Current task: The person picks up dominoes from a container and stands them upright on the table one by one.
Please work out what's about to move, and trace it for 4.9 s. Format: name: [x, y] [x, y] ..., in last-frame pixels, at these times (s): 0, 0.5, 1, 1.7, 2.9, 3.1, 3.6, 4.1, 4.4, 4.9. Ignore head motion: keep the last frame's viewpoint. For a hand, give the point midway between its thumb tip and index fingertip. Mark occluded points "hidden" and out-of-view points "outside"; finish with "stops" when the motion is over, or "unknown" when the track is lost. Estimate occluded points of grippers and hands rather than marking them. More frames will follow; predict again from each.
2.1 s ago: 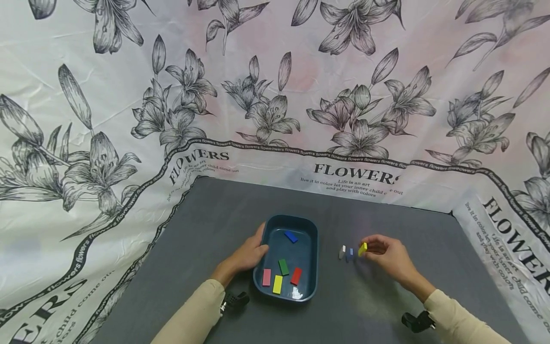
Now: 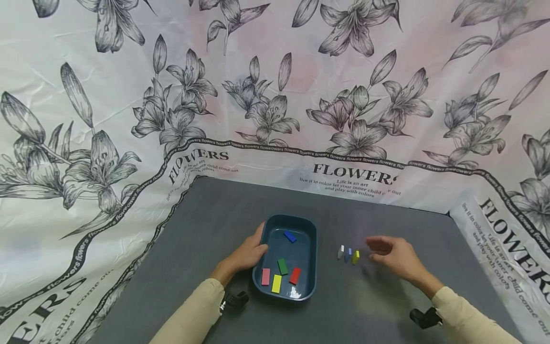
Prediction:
blue domino: [290, 236] [290, 236] [290, 236] [290, 236] hidden hidden [280, 234] [275, 236] stops
right hand: [370, 248] [369, 231] [342, 220] [306, 223] [293, 236] [293, 237] [285, 237] [280, 237] [278, 238] [274, 234]

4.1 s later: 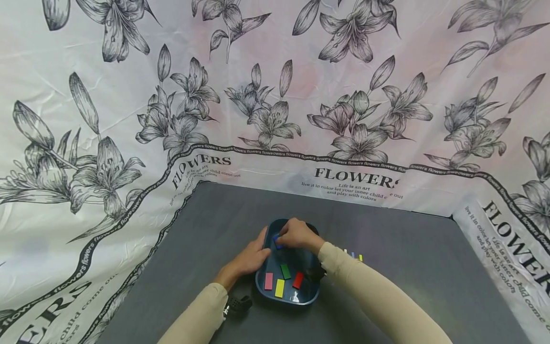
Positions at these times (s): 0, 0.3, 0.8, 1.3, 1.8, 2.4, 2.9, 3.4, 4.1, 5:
blue domino: [278, 241] [276, 240] [273, 240] [271, 240] [271, 238] [271, 239] [273, 238] [280, 233] [288, 229] [333, 228]
right hand: [282, 242] [281, 242] [277, 239] [276, 237] [276, 238] [275, 240] [277, 239] [283, 236] [292, 230] [335, 227]

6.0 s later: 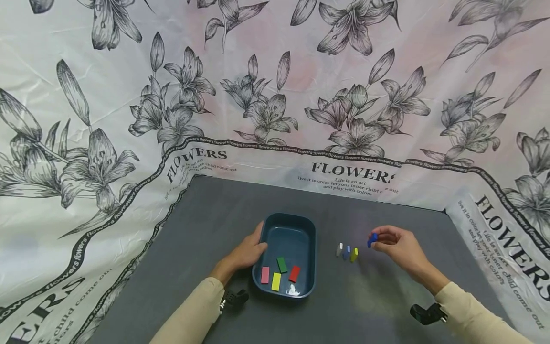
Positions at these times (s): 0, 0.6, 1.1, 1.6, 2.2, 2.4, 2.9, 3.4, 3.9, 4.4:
blue domino: [373, 240] [364, 254] [362, 255] stops
right hand: [372, 238] [365, 254] [363, 255] [363, 256] [369, 253] [375, 249] [367, 238] [339, 238] [312, 244] [293, 257]

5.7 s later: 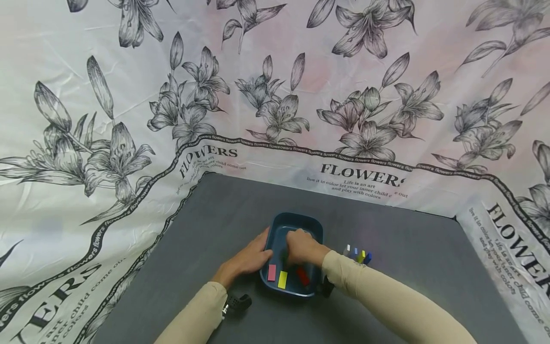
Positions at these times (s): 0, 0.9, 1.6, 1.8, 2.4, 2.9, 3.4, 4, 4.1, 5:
green domino: [285, 263] [275, 248] [276, 242] [277, 241] [278, 235] [303, 221] [344, 231] [354, 246] [353, 248] [350, 267]
right hand: [292, 258] [283, 244] [277, 244] [277, 243] [282, 235] [307, 223] [345, 230] [356, 247] [356, 249] [352, 267]

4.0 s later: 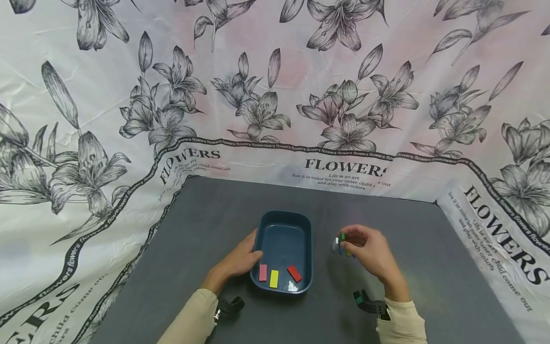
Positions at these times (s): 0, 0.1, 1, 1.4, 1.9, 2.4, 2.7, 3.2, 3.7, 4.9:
green domino: [341, 239] [341, 241] [339, 259] [336, 266] stops
right hand: [344, 239] [343, 242] [341, 259] [339, 266] [339, 266] [339, 266] [340, 266] [348, 258] [336, 245] [281, 263]

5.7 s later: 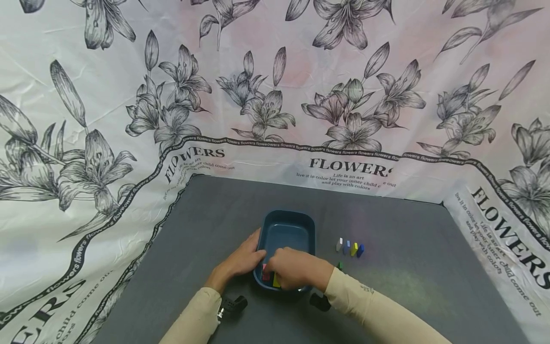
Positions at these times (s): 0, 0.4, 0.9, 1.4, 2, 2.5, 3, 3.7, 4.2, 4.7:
pink domino: [266, 272] [267, 268] [271, 256] [275, 245] [273, 244] [265, 241] [264, 241] [265, 239] [271, 230] [284, 223]
right hand: [276, 275] [281, 279] [285, 259] [285, 240] [279, 237] [272, 235] [269, 237] [268, 237] [274, 228] [287, 219]

